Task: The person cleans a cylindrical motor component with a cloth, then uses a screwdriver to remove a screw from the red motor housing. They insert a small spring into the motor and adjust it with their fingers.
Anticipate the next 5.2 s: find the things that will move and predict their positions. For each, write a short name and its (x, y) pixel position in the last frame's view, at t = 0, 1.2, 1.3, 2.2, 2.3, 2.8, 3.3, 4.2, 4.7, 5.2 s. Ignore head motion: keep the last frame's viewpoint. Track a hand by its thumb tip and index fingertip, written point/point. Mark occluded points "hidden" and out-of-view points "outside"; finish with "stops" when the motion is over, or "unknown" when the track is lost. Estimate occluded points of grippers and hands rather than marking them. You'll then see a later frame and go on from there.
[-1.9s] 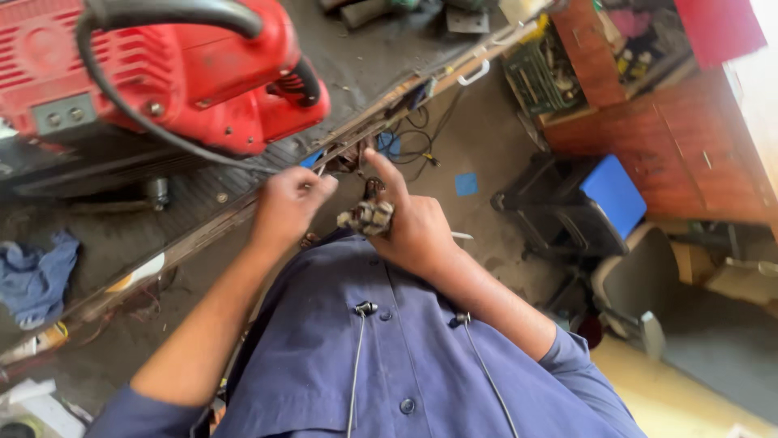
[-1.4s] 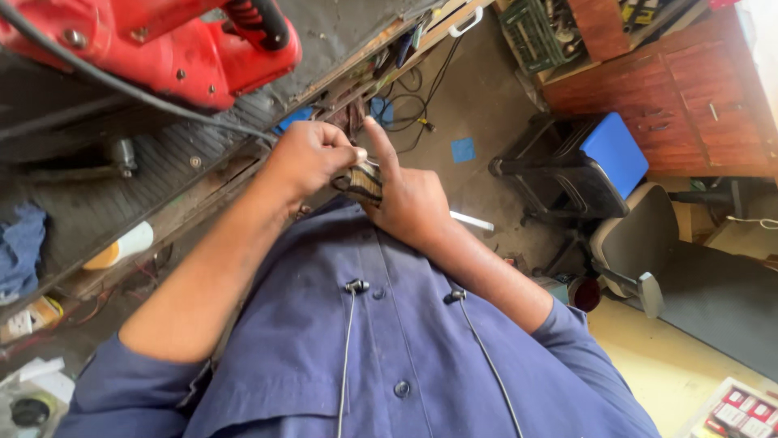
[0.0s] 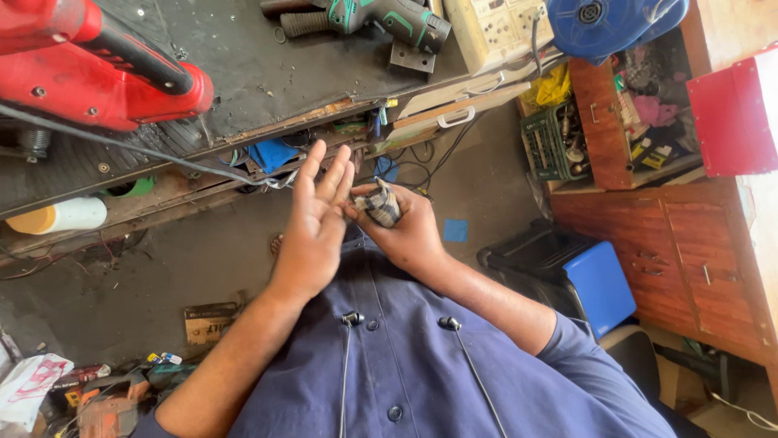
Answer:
long screwdriver with striped cloth-wrapped handle: (382, 207) (413, 240) (407, 245) (398, 245) (398, 247) (384, 253) (404, 228) (380, 260) (387, 222) (403, 207)
reddish-brown rubber band: hidden hidden hidden (375, 264) (380, 272) (377, 281) (362, 259) (377, 249) (385, 244) (371, 221)
left hand: (341, 212)/(321, 143) (372, 288)/(369, 229) (397, 299)/(400, 250) (367, 275)/(351, 266) (371, 286)/(350, 288) (368, 309)/(359, 302) (297, 286)/(306, 299) (374, 292)/(338, 254) (381, 281)/(375, 272) (312, 235)/(330, 235)
right hand: (350, 210)/(354, 197) (387, 251)/(384, 236) (382, 259)/(381, 240) (380, 278)/(373, 243) (392, 278)/(372, 247) (392, 260)/(368, 258) (423, 230)/(394, 222) (366, 284)/(360, 253) (392, 224)/(373, 219) (417, 216)/(387, 202)

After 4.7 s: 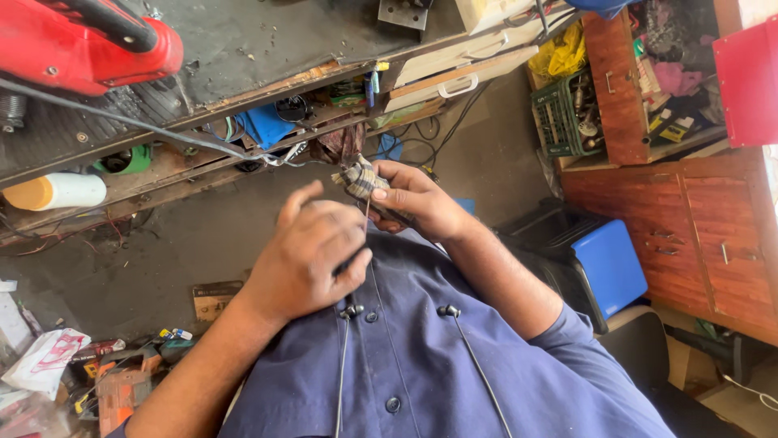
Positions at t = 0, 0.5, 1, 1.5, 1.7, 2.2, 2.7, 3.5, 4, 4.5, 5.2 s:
long screwdriver with striped cloth-wrapped handle: (372, 191) (386, 173) (359, 207) (357, 163) (344, 169) (320, 123) (318, 154) (367, 123) (414, 139) (435, 134) (307, 155)
reddish-brown rubber band: (367, 213) (354, 189) (344, 182) (334, 174) hidden hidden hidden hidden hidden hidden hidden
left hand: (363, 251)/(356, 242) (290, 203)/(310, 203) (331, 225)/(341, 193) (322, 199)/(331, 179) (283, 168)/(263, 144) (291, 156)/(282, 134) (343, 184)/(331, 149) (305, 99)/(301, 92) unknown
right hand: (377, 192)/(358, 188) (400, 183)/(371, 169) (353, 227)/(353, 199) (353, 171)/(345, 160) (334, 173)/(343, 160) (378, 135)/(385, 126) (421, 63)/(383, 88) (345, 139)/(346, 103) (395, 165)/(395, 116) (422, 159)/(421, 113) (272, 171)/(291, 149)

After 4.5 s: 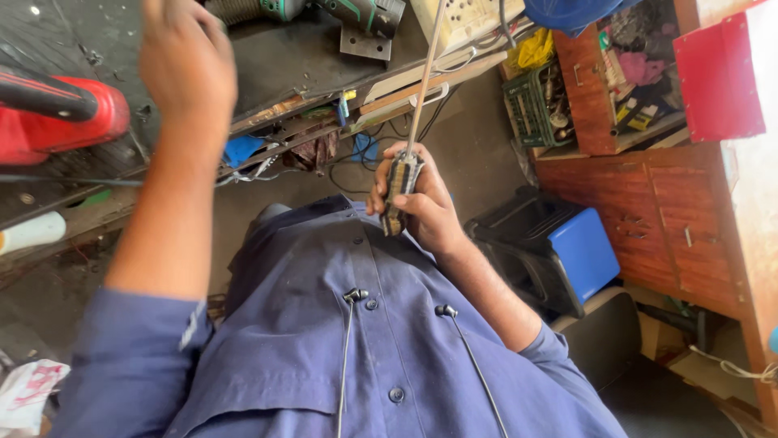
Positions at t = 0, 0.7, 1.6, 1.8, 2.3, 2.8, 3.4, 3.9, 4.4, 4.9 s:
long screwdriver with striped cloth-wrapped handle: (404, 173) (273, 202) (224, 263) (206, 286) (244, 271) (281, 241) (333, 240) (375, 192) (408, 181) (335, 213)
yellow rubber band: hidden (209, 232) (163, 270) (131, 265) (185, 256) (292, 254) (345, 242) (344, 235) (341, 224) (343, 233)
right hand: (392, 200)/(388, 151) (237, 220)/(254, 196) (237, 277)/(250, 247) (257, 314)/(271, 281) (258, 290)/(265, 269) (301, 258)/(294, 244) (355, 233)/(351, 249) (393, 196)/(367, 219) (422, 198)/(387, 205) (343, 229)/(351, 215)

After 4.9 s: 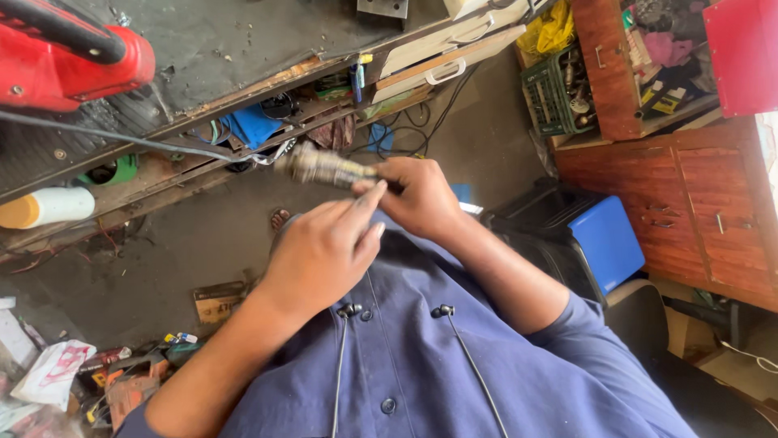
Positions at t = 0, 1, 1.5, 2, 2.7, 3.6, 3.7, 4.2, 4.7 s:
long screwdriver with striped cloth-wrapped handle: (353, 174) (366, 163) (391, 97) (350, 140) (360, 132) (347, 154) (346, 154) (361, 139) (396, 146)
yellow rubber band: (361, 178) (363, 201) (345, 155) (348, 155) (352, 154) (359, 181) (360, 182) (363, 190) (353, 180)
left hand: (375, 229)/(377, 184) (352, 225)/(344, 221) (292, 192)/(302, 206) (333, 176)/(347, 154) (366, 164)/(358, 157) (348, 204)/(350, 204) (353, 196)/(358, 187) (354, 232)/(351, 219) (261, 211)/(307, 199)
right hand: (361, 189)/(369, 178) (389, 176)/(386, 188) (408, 121)/(382, 133) (361, 159)/(366, 143) (370, 153)/(375, 129) (362, 177)/(356, 155) (363, 178)/(360, 151) (384, 155)/(391, 180) (411, 163)/(395, 170)

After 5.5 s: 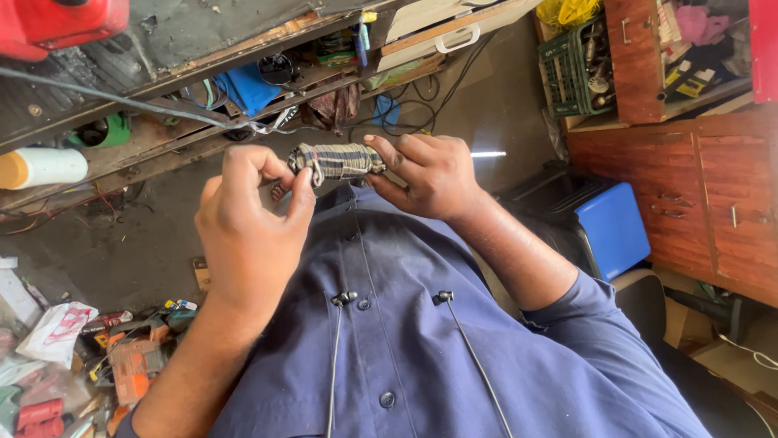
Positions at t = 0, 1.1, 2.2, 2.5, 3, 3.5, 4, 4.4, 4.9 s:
long screwdriver with striped cloth-wrapped handle: (357, 159) (332, 127) (213, 150) (166, 159) (66, 252) (51, 264) hidden hidden hidden
yellow rubber band: hidden (330, 135) (182, 184) (185, 169) hidden hidden hidden hidden hidden
left hand: (306, 172)/(279, 168) (332, 184)/(333, 175) (191, 227)/(171, 222) (66, 246)/(62, 233) (48, 284)/(27, 244) (79, 273)/(66, 241) unknown
right hand: (374, 177)/(370, 136) (347, 161)/(351, 125) (233, 164)/(239, 175) (175, 189)/(182, 183) (110, 255)/(95, 234) (55, 260)/(48, 242) unknown

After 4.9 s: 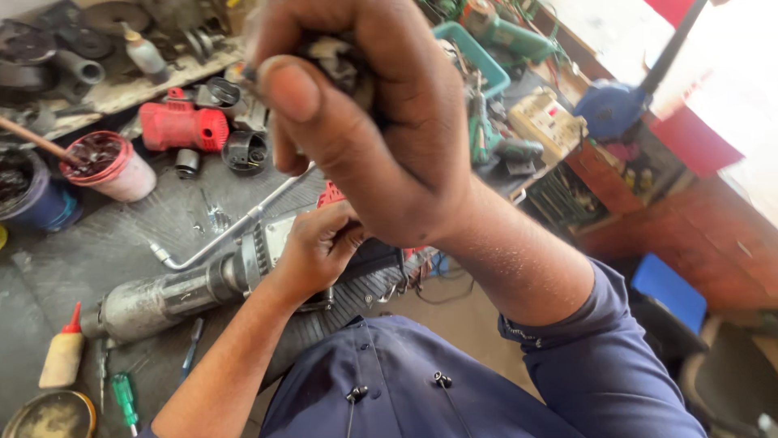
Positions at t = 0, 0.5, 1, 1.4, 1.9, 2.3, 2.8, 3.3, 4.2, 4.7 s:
long screwdriver with striped cloth-wrapped handle: (334, 73) (342, 63) (338, 100) (297, 103) (262, 99) (226, 112) (202, 56) (300, 34) hidden hidden
left hand: (370, 227)/(372, 220) (369, 228)/(371, 222) (392, 242)/(393, 189) (383, 256)/(377, 182) (381, 255)/(358, 176) (391, 256)/(380, 175) (375, 213)/(369, 151) (374, 255)/(362, 187) (374, 260)/(369, 194) (373, 259)/(359, 192)
right hand: (257, 45)/(280, 80) (249, 40)/(270, 80) (298, 87)/(291, 120) (276, 54)/(274, 94) (305, 31)/(283, 72) (230, 25)/(226, 51) (197, 46)/(209, 64) (224, 79)/(239, 74) outside/(200, 41) outside/(273, 17)

